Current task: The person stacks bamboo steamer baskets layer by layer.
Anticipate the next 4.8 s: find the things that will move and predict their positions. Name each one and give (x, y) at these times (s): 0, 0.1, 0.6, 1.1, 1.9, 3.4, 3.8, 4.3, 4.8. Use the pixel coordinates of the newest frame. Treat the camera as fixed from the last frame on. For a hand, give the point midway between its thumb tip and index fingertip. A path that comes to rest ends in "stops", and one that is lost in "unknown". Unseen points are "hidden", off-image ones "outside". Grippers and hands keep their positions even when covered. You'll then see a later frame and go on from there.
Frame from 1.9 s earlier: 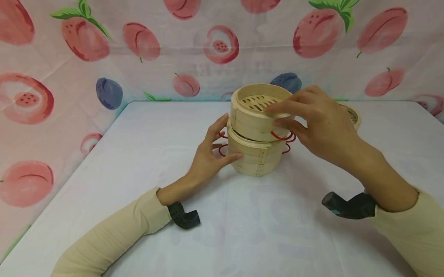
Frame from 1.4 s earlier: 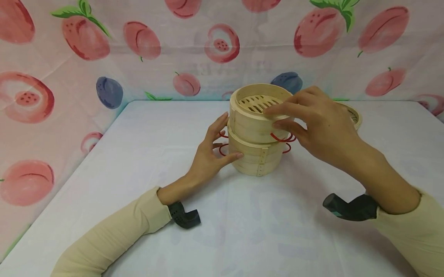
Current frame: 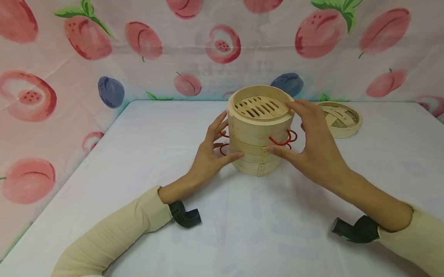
right hand: (277, 127) (279, 129) (284, 126) (284, 127) (290, 126) (297, 125) (299, 126) (301, 124) (300, 120)

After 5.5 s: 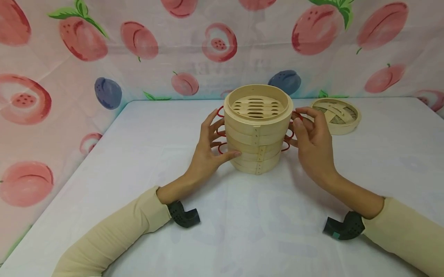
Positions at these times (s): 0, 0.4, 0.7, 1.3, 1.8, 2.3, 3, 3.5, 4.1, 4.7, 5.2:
right hand: (296, 114) (295, 115) (295, 116) (294, 114) (292, 113) (292, 111) (310, 97) (357, 86) (363, 108) (347, 121) (343, 125)

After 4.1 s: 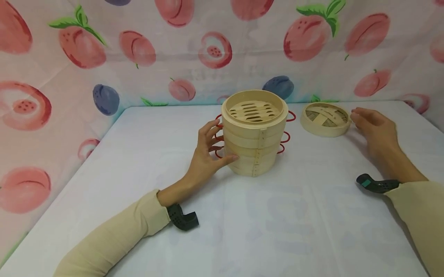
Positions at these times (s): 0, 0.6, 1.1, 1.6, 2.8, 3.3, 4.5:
woven bamboo steamer lid: (325, 119) (325, 119) (325, 120) (325, 121) (330, 96) (322, 87) (289, 76)
right hand: (352, 111) (338, 123) (335, 127) (332, 130) (348, 105) (343, 99) (317, 88)

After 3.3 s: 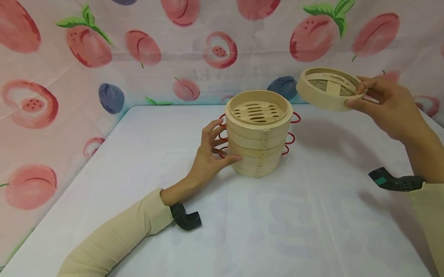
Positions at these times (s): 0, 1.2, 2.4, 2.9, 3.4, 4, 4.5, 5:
woven bamboo steamer lid: (330, 88) (297, 78) (267, 95) (266, 97) (262, 100) stops
right hand: (350, 100) (323, 89) (294, 102) (292, 103) (288, 105) stops

